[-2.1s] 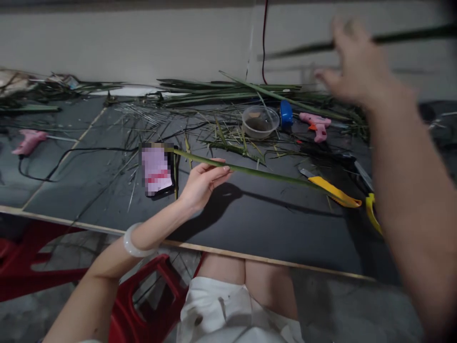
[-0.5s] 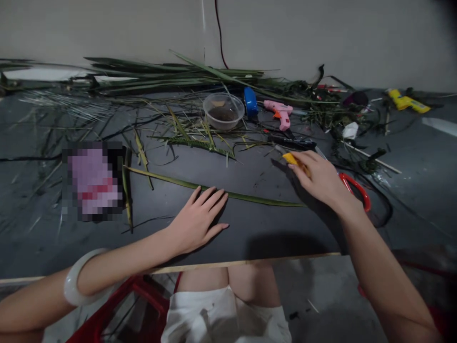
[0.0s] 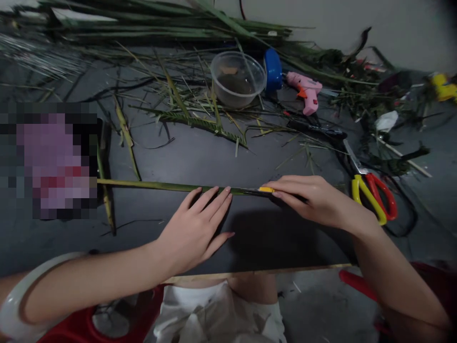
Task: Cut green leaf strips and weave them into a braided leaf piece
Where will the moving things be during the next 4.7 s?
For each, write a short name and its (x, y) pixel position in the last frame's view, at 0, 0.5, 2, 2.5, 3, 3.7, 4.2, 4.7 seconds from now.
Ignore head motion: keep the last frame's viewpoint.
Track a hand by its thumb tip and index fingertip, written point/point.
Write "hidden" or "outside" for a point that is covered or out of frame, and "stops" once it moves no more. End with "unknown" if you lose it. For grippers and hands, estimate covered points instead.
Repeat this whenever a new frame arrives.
yellow utility knife: (273, 191) (262, 184) (267, 184) (271, 183) (280, 183) (360, 160) stops
long green leaf with yellow stem: (211, 190) (207, 189) (212, 188) (212, 188) (214, 188) (211, 194) (210, 172) (79, 167)
left hand: (233, 230)/(233, 198) (232, 225)/(232, 197) (231, 227)/(240, 195) (230, 227)/(238, 195) (231, 228)/(238, 195) (229, 222)/(215, 224) (235, 201)/(219, 228) (100, 159)/(90, 184)
right hand: (275, 194)/(259, 190) (274, 193)/(256, 188) (279, 194)/(262, 187) (286, 195)/(269, 188) (296, 192)/(280, 187) (238, 196)/(239, 198) (248, 202)/(251, 201) outside

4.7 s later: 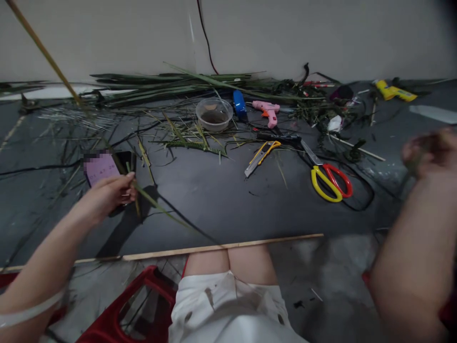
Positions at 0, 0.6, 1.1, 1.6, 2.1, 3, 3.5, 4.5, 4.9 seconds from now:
red and yellow scissors: (324, 173) (324, 173) (324, 173) (324, 173) (324, 173) (324, 173) (324, 173) (305, 196) (293, 209)
long green leaf with yellow stem: (129, 178) (218, 205) (220, 201) (232, 210) (230, 194) (234, 202) (229, 202) (223, 207) (220, 208)
left hand: (139, 173)/(133, 188) (221, 195)/(222, 205) (222, 194)/(215, 210) (246, 230)/(231, 250) (230, 157)/(228, 159) (240, 172)/(241, 175) (239, 173)/(238, 175) (237, 178)/(235, 182) (236, 180)/(234, 184)
right hand: (447, 119)/(446, 138) (232, 193)/(240, 195) (218, 202)/(226, 205) (217, 187)/(213, 189) (218, 184)/(217, 186) (232, 157)/(231, 160) (236, 158)/(233, 158) unknown

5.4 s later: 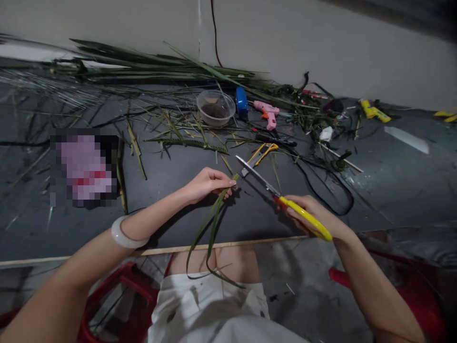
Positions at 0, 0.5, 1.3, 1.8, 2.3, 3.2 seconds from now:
red and yellow scissors: (287, 203) (311, 179) (328, 183) stops
long green leaf with yellow stem: (212, 215) (219, 214) (238, 172) (230, 182) (233, 166) (247, 167)
left hand: (238, 184)/(234, 189) (236, 172)/(234, 176) (207, 165)/(203, 169) (195, 169)/(191, 173) (200, 157)/(195, 162) (206, 167)/(200, 171)
right hand: (281, 211)/(282, 212) (295, 187)/(299, 180) (254, 167)/(252, 172) (335, 335)/outside unknown

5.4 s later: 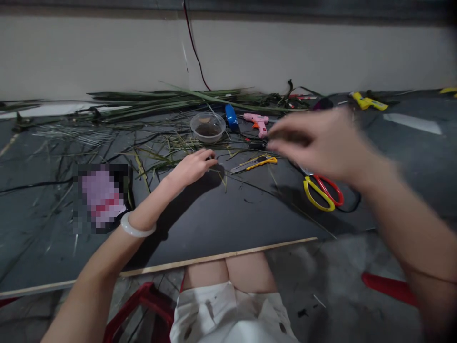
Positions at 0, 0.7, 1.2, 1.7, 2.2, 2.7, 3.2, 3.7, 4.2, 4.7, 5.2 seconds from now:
braided leaf piece: (187, 161) (178, 125) (190, 130) (186, 134) (191, 139) (191, 141) (188, 140) (191, 142) stops
left hand: (208, 164)/(217, 162) (175, 99)/(167, 80) (180, 102)/(190, 86) (186, 103)/(196, 89) (195, 108)/(205, 95) (195, 109)/(201, 100) (192, 107)/(198, 98) (196, 110)/(201, 100) (195, 108)/(199, 100) stops
right hand: (260, 167)/(258, 157) (246, 179)/(240, 172) (281, 104)/(275, 111) (206, 106)/(210, 120) (211, 109)/(218, 124) (209, 112)/(215, 127) (214, 111)/(219, 124) (209, 114)/(217, 127) (212, 112)/(214, 125) (219, 114)/(209, 113) (219, 117)/(208, 111)

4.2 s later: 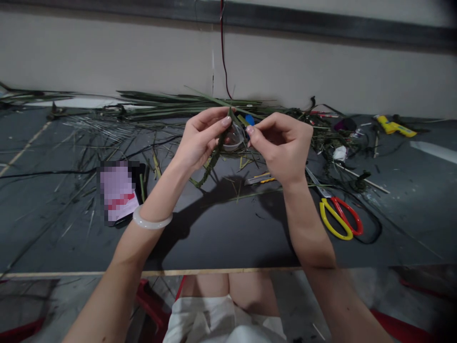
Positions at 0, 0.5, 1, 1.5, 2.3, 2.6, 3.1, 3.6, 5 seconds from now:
long green leaf with yellow stem: (244, 196) (244, 196) (244, 196) (244, 196) (244, 196) (244, 196) (244, 196) (244, 196) (229, 201)
braided leaf piece: (216, 152) (216, 154) (216, 153) (216, 153) (217, 156) (218, 156) (218, 156) (217, 156) (172, 187)
left hand: (228, 120)/(232, 113) (225, 116)/(231, 110) (227, 118)/(233, 110) (227, 119)/(231, 111) (233, 125)/(235, 116) (237, 126)/(237, 118) (240, 131)/(241, 123) (238, 132)/(240, 121) (185, 188)/(189, 177)
right hand: (246, 128)/(245, 140) (252, 129)/(240, 126) (252, 133)/(240, 125) (249, 131)/(239, 125) (240, 126)/(242, 133) (244, 122)/(243, 135) (241, 126)/(243, 140) (240, 130)/(243, 132) (218, 201)/(216, 205)

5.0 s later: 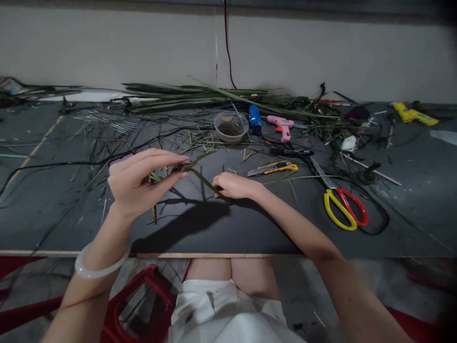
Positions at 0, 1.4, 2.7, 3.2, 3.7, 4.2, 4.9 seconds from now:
braided leaf piece: (175, 171) (201, 177) (201, 178) (200, 175) (202, 177) (205, 179) (204, 181)
left hand: (188, 174)/(190, 161) (213, 204)/(216, 208) (215, 198)/(218, 199) (216, 193)/(218, 190) (218, 198)/(221, 193) (221, 200)/(224, 195) (217, 203)/(228, 202)
right hand: (220, 190)/(219, 193) (230, 181)/(229, 185) (227, 181)/(228, 184) (224, 178)/(222, 182) (227, 183)/(224, 187) (232, 179)/(224, 182) (225, 187)/(228, 184)

